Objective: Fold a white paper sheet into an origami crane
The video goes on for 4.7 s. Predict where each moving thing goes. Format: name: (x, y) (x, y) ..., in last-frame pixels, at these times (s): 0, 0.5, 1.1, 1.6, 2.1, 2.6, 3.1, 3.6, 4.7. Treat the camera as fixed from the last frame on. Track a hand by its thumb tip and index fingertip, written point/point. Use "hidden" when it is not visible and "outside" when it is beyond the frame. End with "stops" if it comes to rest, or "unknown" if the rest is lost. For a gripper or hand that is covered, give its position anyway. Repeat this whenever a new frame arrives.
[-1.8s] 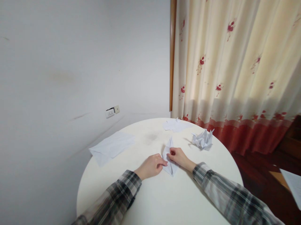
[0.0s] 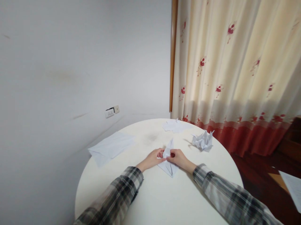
right hand: (168, 159)/(170, 160) (168, 158)/(169, 159) (168, 157)/(169, 159) (168, 156)/(170, 158) (168, 156)/(170, 158) (168, 156)/(170, 158) (168, 156)/(170, 158) (169, 156)/(170, 158) (169, 156)/(170, 153)

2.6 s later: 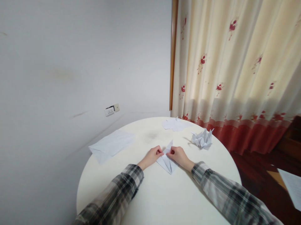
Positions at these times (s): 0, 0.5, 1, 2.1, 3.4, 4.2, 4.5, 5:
partly folded white origami paper: (167, 158) (167, 158) (167, 158) (167, 158) (167, 166) (167, 169) (167, 168) (166, 166)
left hand: (163, 154)/(162, 155) (164, 156)/(163, 152) (164, 156)/(164, 153) (163, 155)/(161, 155) (166, 153)/(164, 155) (165, 157)/(170, 155) (168, 156)/(170, 157) (168, 157)/(170, 158)
right hand: (168, 154)/(170, 156) (168, 154)/(170, 156) (169, 154)/(169, 155) (169, 154)/(170, 151) (166, 159)/(166, 152) (166, 159)/(167, 159) stops

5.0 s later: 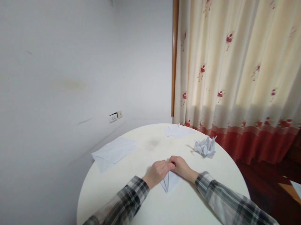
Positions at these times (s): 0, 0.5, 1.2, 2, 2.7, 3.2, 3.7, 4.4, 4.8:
left hand: (171, 168)/(173, 169) (172, 169)/(176, 166) (170, 167)/(174, 164) (169, 166)/(174, 163) (168, 165)/(168, 164) (167, 169)/(168, 167) stops

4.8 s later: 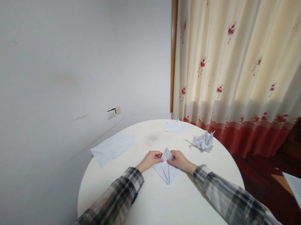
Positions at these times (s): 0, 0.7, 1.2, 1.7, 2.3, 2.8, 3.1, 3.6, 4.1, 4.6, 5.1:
partly folded white origami paper: (167, 167) (167, 167) (167, 166) (166, 166) (166, 164) (167, 162) (167, 161) (167, 162) (168, 162) stops
left hand: (164, 161)/(165, 159) (163, 160)/(163, 161) (164, 159)/(161, 161) (165, 161)/(163, 162) (164, 159)/(164, 157) (163, 158)/(164, 145) (163, 158)/(167, 149) (165, 161)/(169, 162) (166, 161)/(169, 161) stops
right hand: (168, 161)/(171, 161) (168, 160)/(171, 161) (168, 160)/(170, 161) (169, 161)/(167, 159) (169, 160)/(168, 156) (170, 157)/(167, 150) (170, 155)/(169, 148) (170, 156)/(169, 149) (172, 154)/(167, 153) (172, 154)/(166, 153) (173, 152)/(172, 153)

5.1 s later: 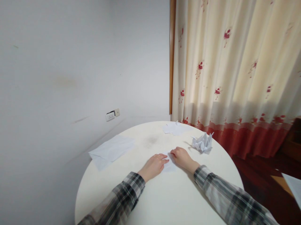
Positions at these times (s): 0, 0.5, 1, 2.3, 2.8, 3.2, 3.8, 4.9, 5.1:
left hand: (164, 165)/(169, 162) (162, 165)/(169, 158) (164, 166)/(171, 161) (167, 169)/(174, 166) (168, 170)/(171, 168) (168, 170)/(173, 165) (170, 167)/(173, 160) (169, 168)/(170, 158) (169, 173)/(170, 158)
right hand: (174, 155)/(172, 156) (173, 156)/(171, 156) (173, 156)/(172, 157) (172, 162)/(164, 153) (167, 161)/(163, 153) (173, 154)/(171, 148) (170, 157)/(167, 154) (169, 161)/(167, 152) (169, 161)/(167, 152)

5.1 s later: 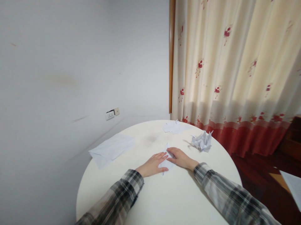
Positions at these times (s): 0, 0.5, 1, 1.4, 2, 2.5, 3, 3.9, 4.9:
partly folded white origami paper: (167, 161) (166, 162) (166, 161) (166, 162) (167, 161) (168, 164) (170, 165) (172, 166) (167, 160)
left hand: (168, 171)/(169, 156) (168, 176)/(168, 156) (168, 171)/(168, 156) (169, 177)/(168, 156) (168, 165)/(168, 156) (168, 169)/(169, 158) (169, 171)/(170, 158) (170, 172)/(172, 160) (167, 164)/(167, 157)
right hand: (168, 159)/(166, 150) (167, 166)/(166, 150) (167, 165)/(166, 150) (168, 165)/(167, 150) (168, 165)/(167, 150) (171, 155)/(167, 152) (169, 155)/(166, 151) (170, 152)/(167, 149) (171, 155)/(167, 152)

